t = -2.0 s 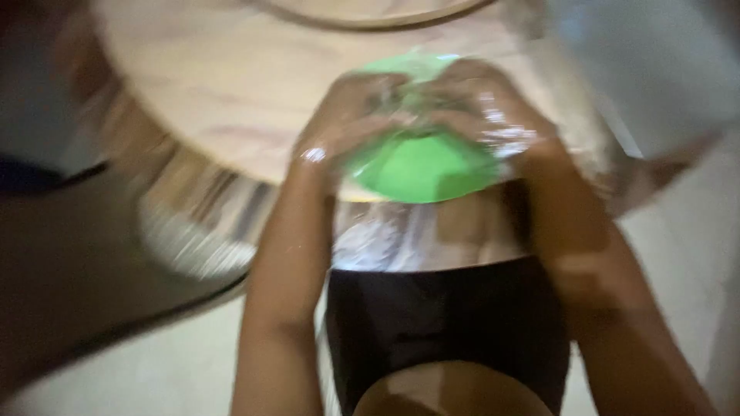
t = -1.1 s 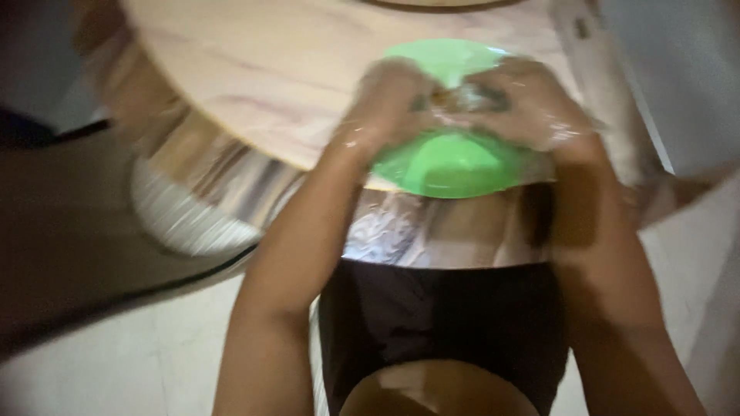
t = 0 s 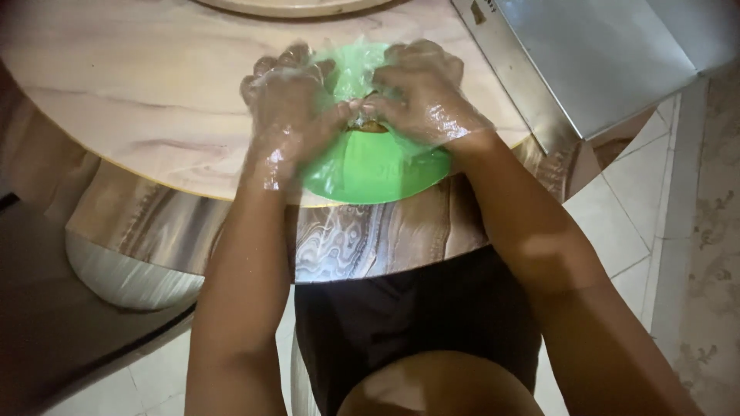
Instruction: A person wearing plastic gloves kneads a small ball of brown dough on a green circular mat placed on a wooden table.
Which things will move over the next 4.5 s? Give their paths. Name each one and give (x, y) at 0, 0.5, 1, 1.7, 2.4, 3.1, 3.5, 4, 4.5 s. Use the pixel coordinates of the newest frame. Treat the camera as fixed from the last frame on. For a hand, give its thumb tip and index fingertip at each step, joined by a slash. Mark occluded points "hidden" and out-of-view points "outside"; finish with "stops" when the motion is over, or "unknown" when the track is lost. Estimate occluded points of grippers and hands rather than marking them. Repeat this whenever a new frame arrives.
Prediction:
brown dough: (370, 118) (382, 113) (389, 116) (372, 117) (367, 117) (373, 124) stops
left hand: (370, 92)/(331, 68) (361, 95)/(324, 56) (379, 100)/(320, 43) (352, 104)/(302, 42) (357, 102)/(299, 42) (369, 103)/(315, 99) (366, 100)/(307, 41) stops
right hand: (362, 101)/(368, 83) (391, 79)/(407, 31) (399, 101)/(400, 33) (369, 109)/(375, 32) (356, 100)/(364, 23) (376, 121)/(376, 34) (404, 107)/(410, 34) (390, 108)/(397, 31) (364, 106)/(383, 31)

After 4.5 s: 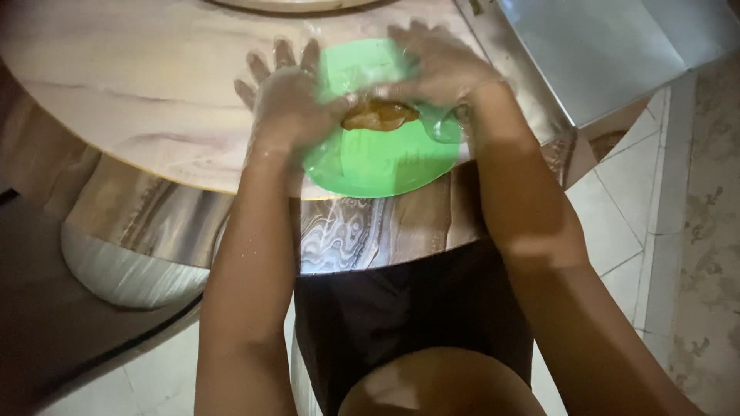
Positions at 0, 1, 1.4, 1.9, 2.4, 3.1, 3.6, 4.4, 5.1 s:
brown dough: (379, 114) (363, 119) (373, 106) (373, 106) (372, 114) (382, 113) (383, 110) (384, 108) (381, 103)
left hand: (364, 91)/(308, 35) (354, 93)/(311, 39) (335, 88)/(313, 36) (355, 84)/(335, 62) (385, 92)/(352, 101) (390, 92)/(357, 100) (369, 87)/(364, 108) (386, 113)/(353, 128) (393, 131)/(376, 114)
right hand: (367, 97)/(385, 25) (341, 110)/(354, 31) (383, 102)/(405, 26) (395, 98)/(385, 67) (360, 97)/(371, 98) (376, 104)/(383, 95) (393, 107)/(392, 91) (384, 126)/(389, 120) (397, 116)/(408, 100)

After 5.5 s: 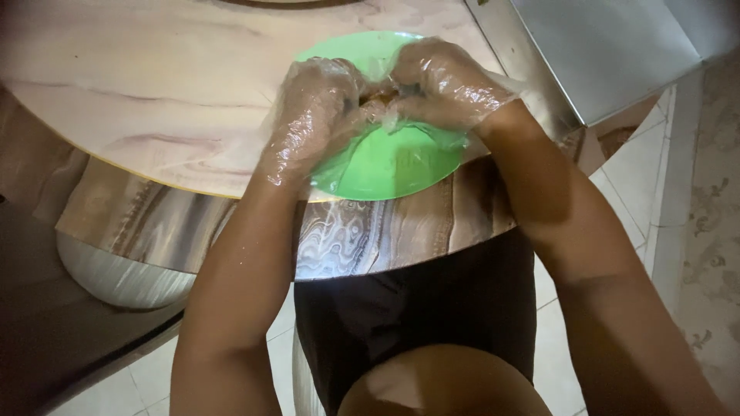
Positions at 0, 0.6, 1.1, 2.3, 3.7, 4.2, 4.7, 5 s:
brown dough: (376, 99) (376, 101) (382, 95) (366, 96) (349, 124) (353, 130) (384, 75) (401, 77)
left hand: (379, 107)/(359, 119) (369, 121)/(351, 109) (381, 111)/(363, 99) (370, 107)/(346, 104) (294, 64)/(296, 50) (293, 82)/(299, 72) (310, 64)/(298, 62) (404, 130)/(355, 104)
right hand: (387, 116)/(389, 94) (404, 114)/(407, 97) (395, 126)/(392, 84) (356, 123)/(366, 98) (357, 109)/(348, 119) (383, 117)/(368, 114) (395, 68)/(395, 35) (405, 61)/(403, 64)

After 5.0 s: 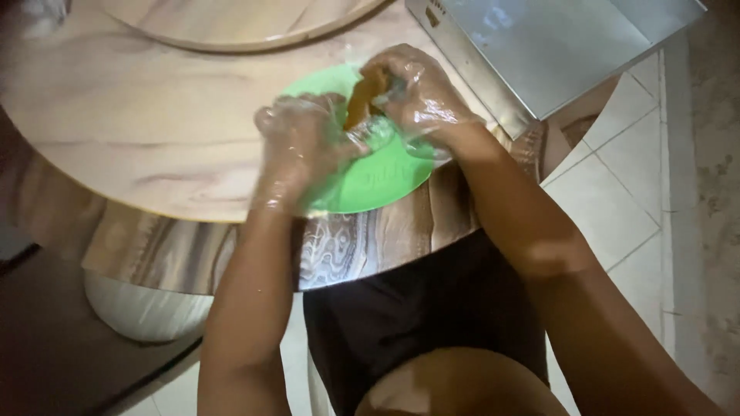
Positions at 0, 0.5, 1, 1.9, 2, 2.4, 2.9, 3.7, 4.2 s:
brown dough: (365, 98) (351, 103) (357, 121) (341, 136) (342, 137) (346, 130) (348, 135) (351, 142) (354, 120)
left hand: (375, 143)/(330, 127) (336, 132)/(339, 119) (336, 118)/(329, 126) (348, 133)/(308, 89) (341, 128)/(316, 94) (331, 130)/(313, 87) (331, 121)/(306, 77) (329, 164)/(331, 157) (366, 137)/(330, 138)
right hand: (366, 85)/(364, 87) (376, 103)/(376, 92) (366, 111)/(367, 103) (338, 119)/(345, 91) (343, 123)/(346, 87) (353, 134)/(351, 84) (362, 127)/(355, 76) (366, 141)/(368, 140) (368, 143)/(356, 104)

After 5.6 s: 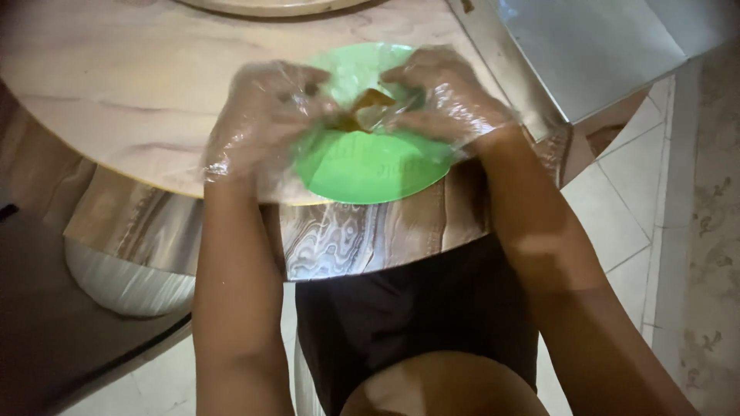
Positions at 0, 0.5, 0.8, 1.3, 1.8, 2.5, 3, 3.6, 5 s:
brown dough: (365, 110) (360, 110) (354, 109) (350, 110) (364, 115) (338, 120) (365, 76) (369, 108) (340, 115)
left hand: (344, 107)/(335, 97) (359, 126)/(337, 117) (366, 133)/(341, 103) (363, 136)/(343, 99) (351, 126)/(330, 122) (300, 88)/(299, 80) (314, 85)/(308, 59) (382, 118)/(353, 116) (303, 75)/(307, 73)
right hand: (382, 129)/(378, 88) (396, 106)/(378, 107) (361, 126)/(362, 81) (352, 119)/(356, 99) (383, 111)/(386, 109) (351, 122)/(356, 122) (382, 94)/(376, 67) (371, 105)/(374, 103) (349, 122)/(355, 104)

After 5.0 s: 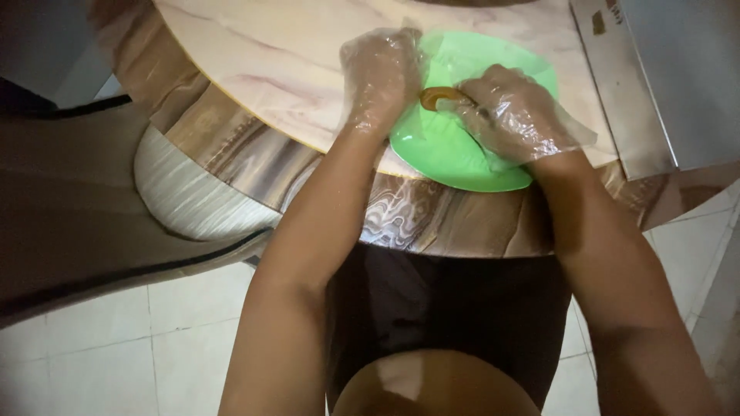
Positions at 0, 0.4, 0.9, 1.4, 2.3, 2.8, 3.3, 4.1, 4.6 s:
brown dough: (443, 98) (446, 98) (488, 91) (502, 89) (499, 113) (489, 97) (486, 100) (482, 104) (472, 107)
left hand: (417, 52)/(419, 51) (403, 59)/(414, 55) (467, 68)/(460, 81) (475, 98)/(476, 83) (474, 53)/(484, 16) (462, 59)/(470, 33) (460, 79)/(486, 107) (459, 70)/(464, 47) (467, 134)/(459, 101)
right hand: (451, 106)/(458, 92) (458, 106)/(458, 85) (481, 98)/(488, 74) (520, 77)/(522, 62) (506, 96)/(513, 85) (485, 101)/(484, 92) (439, 99)/(441, 68) (522, 75)/(539, 49) (486, 128)/(485, 84)

